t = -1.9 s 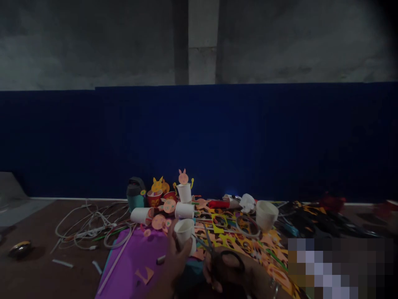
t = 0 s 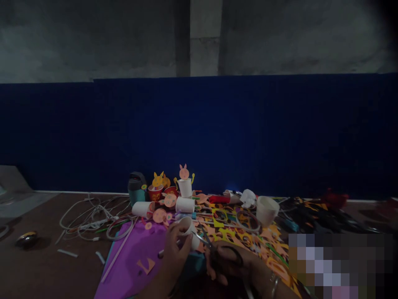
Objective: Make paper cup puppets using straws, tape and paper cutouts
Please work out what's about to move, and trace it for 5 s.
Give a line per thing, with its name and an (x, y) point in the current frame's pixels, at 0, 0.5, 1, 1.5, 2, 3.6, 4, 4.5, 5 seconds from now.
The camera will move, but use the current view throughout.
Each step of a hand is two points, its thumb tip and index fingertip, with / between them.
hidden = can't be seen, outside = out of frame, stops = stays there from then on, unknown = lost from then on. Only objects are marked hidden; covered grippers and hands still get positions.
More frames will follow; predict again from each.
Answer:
white paper cup: (188, 233) (188, 231) (187, 230) (187, 230) (186, 228) (193, 230) (191, 229) (197, 237) (185, 228)
black-handled scissors: (216, 251) (217, 251) (217, 251) (217, 251) (211, 252) (214, 249) (218, 248) (219, 237) hidden
left hand: (189, 234)/(188, 230) (189, 232)/(188, 232) (189, 232)/(189, 233) (188, 232)/(188, 232) (186, 231)/(188, 232) (198, 240)/(190, 223) (194, 236)/(186, 219) (196, 241)/(197, 225) (193, 233)/(182, 219)
right hand: (222, 250)/(210, 262) (221, 245)/(210, 263) (222, 246)/(209, 262) (221, 248)/(210, 264) (213, 260)/(207, 266) (213, 267)/(209, 261) (224, 266)/(214, 264) (206, 237)/(204, 222) (218, 256)/(219, 239)

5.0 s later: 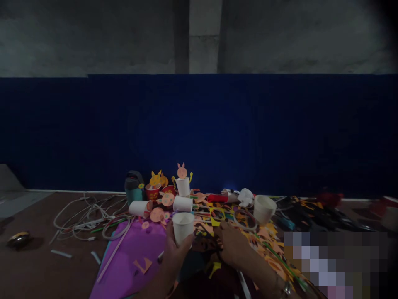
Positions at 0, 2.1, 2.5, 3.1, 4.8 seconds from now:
white paper cup: (183, 228) (179, 226) (187, 234) (201, 248) (183, 226)
thin wooden stick: hidden (216, 256) (222, 254) (217, 213) (191, 233)
right hand: (216, 255)/(217, 238) (203, 240)/(212, 257) (206, 227)/(210, 242) (216, 200)/(216, 209) (195, 234)/(202, 251)

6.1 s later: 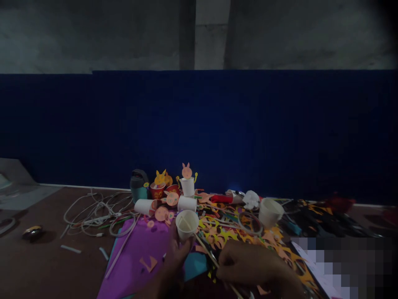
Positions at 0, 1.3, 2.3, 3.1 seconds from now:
thin wooden stick: (210, 256) (211, 260) (216, 266) (214, 269)
right hand: (226, 274)/(233, 289) (227, 277)/(239, 295) (215, 256)/(230, 277) (210, 258)/(206, 269)

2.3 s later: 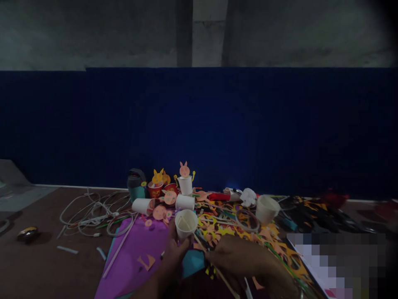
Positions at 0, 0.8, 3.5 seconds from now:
thin wooden stick: (213, 263) (212, 266) (217, 248)
right hand: (212, 253)/(227, 274) (207, 256)/(204, 266) (199, 231)/(198, 246)

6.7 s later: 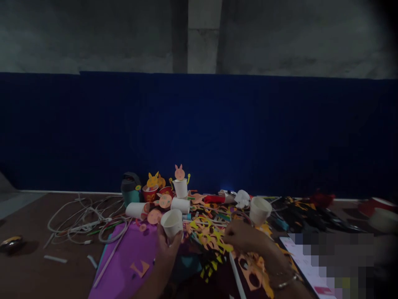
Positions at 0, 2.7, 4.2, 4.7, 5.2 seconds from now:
white paper cup: (172, 224) hidden hidden hidden (180, 234)
black-handled scissors: hidden (210, 228) (201, 248) (203, 256) hidden
right hand: (227, 236)/(230, 247) (207, 234)/(201, 235) (207, 242)/(196, 238) (214, 255)/(207, 254) unknown

